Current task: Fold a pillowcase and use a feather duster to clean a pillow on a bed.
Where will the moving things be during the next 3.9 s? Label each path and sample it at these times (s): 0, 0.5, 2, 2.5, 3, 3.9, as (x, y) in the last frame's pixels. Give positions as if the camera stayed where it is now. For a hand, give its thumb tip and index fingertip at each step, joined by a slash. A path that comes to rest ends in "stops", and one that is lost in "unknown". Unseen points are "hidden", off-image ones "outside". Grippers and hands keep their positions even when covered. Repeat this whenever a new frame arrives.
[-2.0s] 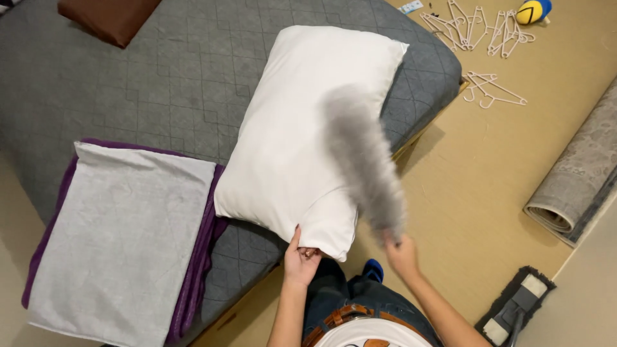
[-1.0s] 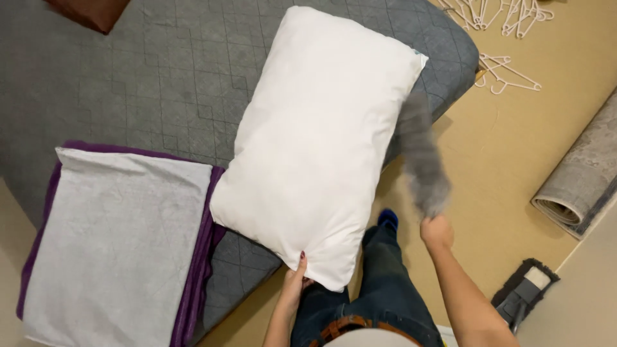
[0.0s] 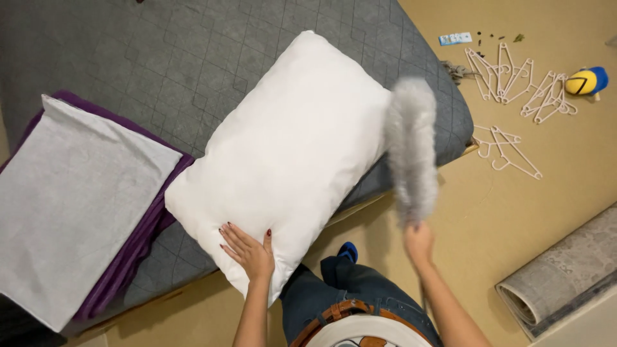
white pillow: (284, 162) (292, 162) (307, 163) (329, 158) (345, 127) (321, 124)
grey feather duster: (413, 156) (377, 137) (482, 34) outside (318, 118) (444, 153)
left hand: (270, 230)/(228, 225) (274, 232)/(235, 225) (201, 263)/(222, 248) (190, 190)/(206, 186) (264, 236)/(275, 241) (252, 214)/(225, 208)
right hand: (409, 221)/(411, 224) (403, 186)/(406, 188) (420, 89)/(418, 91) (397, 31)/(396, 38) (343, 182)/(351, 189) (418, 218)/(417, 225)

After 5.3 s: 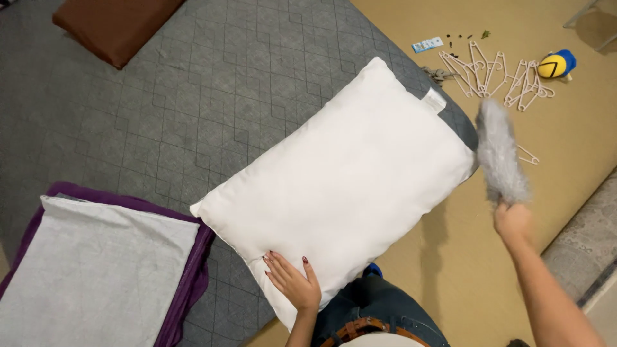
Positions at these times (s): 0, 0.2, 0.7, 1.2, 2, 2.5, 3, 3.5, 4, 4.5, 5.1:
white pillow: (337, 188) (335, 189) (335, 196) (375, 182) (393, 168) (384, 168) (386, 175) (377, 180) (370, 179) (356, 180) (348, 183)
grey feather duster: (501, 156) (373, 182) (416, 144) (375, 180) (502, 106) (333, 196) (353, 137) (463, 83) (498, 150) (495, 160) (519, 159)
left hand: (304, 260)/(271, 253) (305, 261)/(272, 254) (292, 268)/(262, 262) (349, 223)/(318, 219) (356, 222)/(325, 215) (352, 227)/(327, 219) (350, 220)/(322, 211) (347, 224)/(319, 215) (350, 225)/(323, 212) (348, 236)/(328, 217) (344, 241)/(326, 221)
right hand: (493, 201)/(500, 212) (428, 233)/(429, 230) (448, 191)/(455, 199) (448, 188)/(451, 188) (495, 146)/(506, 160) (412, 181)/(383, 170) (421, 154)/(405, 144) (484, 137)/(484, 123) (502, 202)/(504, 200) (494, 213)/(496, 215) (504, 211)/(509, 202)

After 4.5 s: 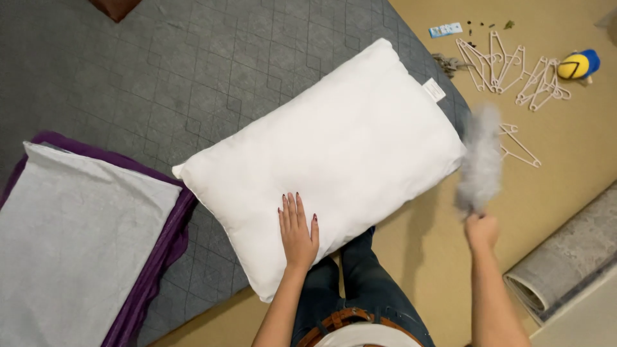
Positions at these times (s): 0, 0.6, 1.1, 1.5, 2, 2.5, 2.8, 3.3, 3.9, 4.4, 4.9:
white pillow: (323, 164) (315, 165) (317, 163) (339, 162) (359, 149) (358, 155) (358, 155) (358, 155) (357, 160) (329, 166) (316, 164)
grey feather duster: (480, 162) (501, 163) (270, 240) (260, 239) (284, 193) (331, 136) (343, 313) (338, 296) (396, 310) (516, 204) (400, 187)
left hand: (314, 218)/(296, 197) (310, 223)/(294, 201) (262, 259)/(241, 256) (277, 269)/(275, 265) (299, 285)/(307, 287) (312, 303)/(311, 294) (311, 321)/(313, 324) (315, 328)/(317, 325) (265, 252)/(271, 251) (260, 235)/(270, 232) (236, 225)/(263, 213)
right hand: (470, 215)/(472, 217) (477, 213)/(485, 205) (354, 258)/(331, 239) (334, 263)/(310, 245) (358, 242)/(336, 219) (395, 221)/(377, 201) (389, 290)/(365, 284) (399, 285)/(380, 274) (452, 328)/(461, 324) (481, 276)/(487, 279) (398, 255)/(401, 251)

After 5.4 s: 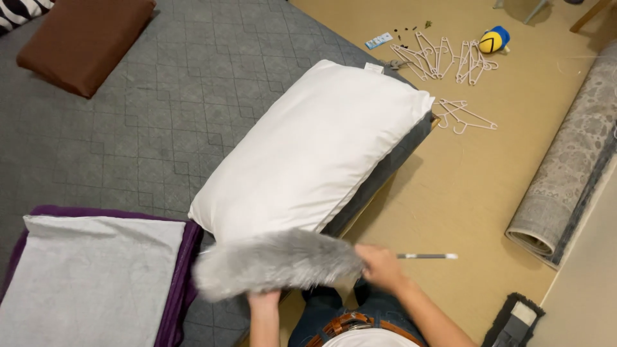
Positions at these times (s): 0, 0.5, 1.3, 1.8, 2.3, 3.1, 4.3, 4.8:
white pillow: (308, 159) (291, 179) (301, 185) (323, 173) (317, 157) (328, 137) (321, 135) (303, 111)
grey feather duster: (281, 263) (366, 175) (405, 170) (337, 225) (278, 223) (297, 191) outside outside
left hand: (238, 260)/(253, 244) (224, 277)/(240, 263) (267, 294)/(244, 297) (313, 260)/(259, 244) (324, 256)/(278, 235) (324, 262)/(273, 245) (198, 206)/(205, 198) (196, 184)/(209, 189)
right hand: (366, 262)/(359, 252) (379, 238)/(384, 238) (411, 226)/(414, 229) (404, 239)/(396, 228) (357, 230)/(353, 213) (374, 172)/(362, 163) (409, 59)/(420, 47) (393, 71)/(400, 63)

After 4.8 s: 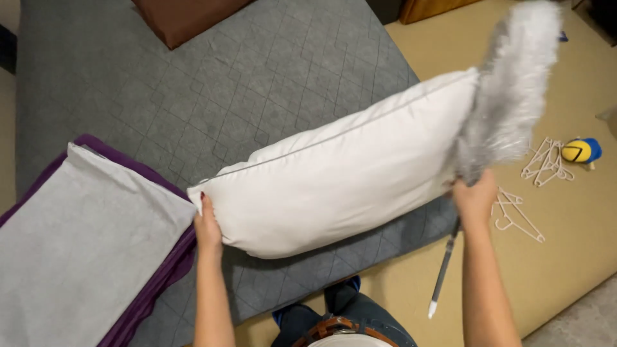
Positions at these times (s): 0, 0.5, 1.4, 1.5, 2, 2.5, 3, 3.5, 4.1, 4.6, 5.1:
white pillow: (342, 173) (359, 166) (332, 178) (335, 174) (346, 165) (346, 172) (383, 160) (381, 197) (373, 226) (338, 190) (318, 187)
grey feather duster: (508, 96) (274, 229) (476, 141) (524, 180) (287, 247) (474, 149) (283, 240) (548, 229) (532, 184) (557, 136) (375, 199)
left hand: (209, 197)/(220, 202) (212, 217)/(230, 211) (206, 226)/(223, 219) (206, 225)/(223, 218) (213, 230)/(226, 217) (210, 233)/(229, 221) (228, 246)/(237, 237) (244, 252)/(253, 257) (232, 275)/(238, 280) (203, 227)/(212, 220) (262, 270)/(270, 280)
right hand: (454, 174)/(465, 169) (358, 260)/(346, 244) (469, 207)/(472, 214) (493, 212)/(492, 221) (370, 267)/(366, 253) (426, 235)/(423, 235) (376, 277)/(360, 248) (502, 241)/(486, 254) (473, 207)/(475, 206) (480, 172)/(479, 172) (374, 262)/(369, 267)

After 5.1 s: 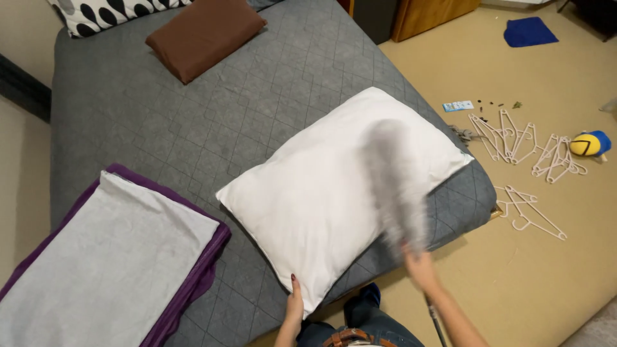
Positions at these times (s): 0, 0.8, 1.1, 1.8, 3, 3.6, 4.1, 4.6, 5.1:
white pillow: (337, 188) (340, 185) (350, 185) (341, 186) (349, 182) (358, 176) (348, 179) (340, 185) (360, 184)
grey feather duster: (395, 188) (388, 194) (393, 213) (290, 273) (442, 164) (294, 234) (483, 134) (397, 190) (338, 215)
left hand: (295, 274)/(303, 286) (291, 277)/(300, 296) (293, 281)/(299, 300) (259, 289)/(261, 291) (318, 229)/(297, 219) (316, 232)/(295, 221) (314, 229)/(294, 216) (313, 241)/(298, 224) (317, 313)/(299, 302)
right hand: (405, 248)/(400, 255) (402, 256)/(404, 252) (439, 261)/(437, 253) (372, 281)/(368, 270) (467, 212)/(469, 205) (370, 226)/(361, 217) (482, 203)/(485, 202) (440, 239)/(436, 233) (379, 279)/(375, 267)

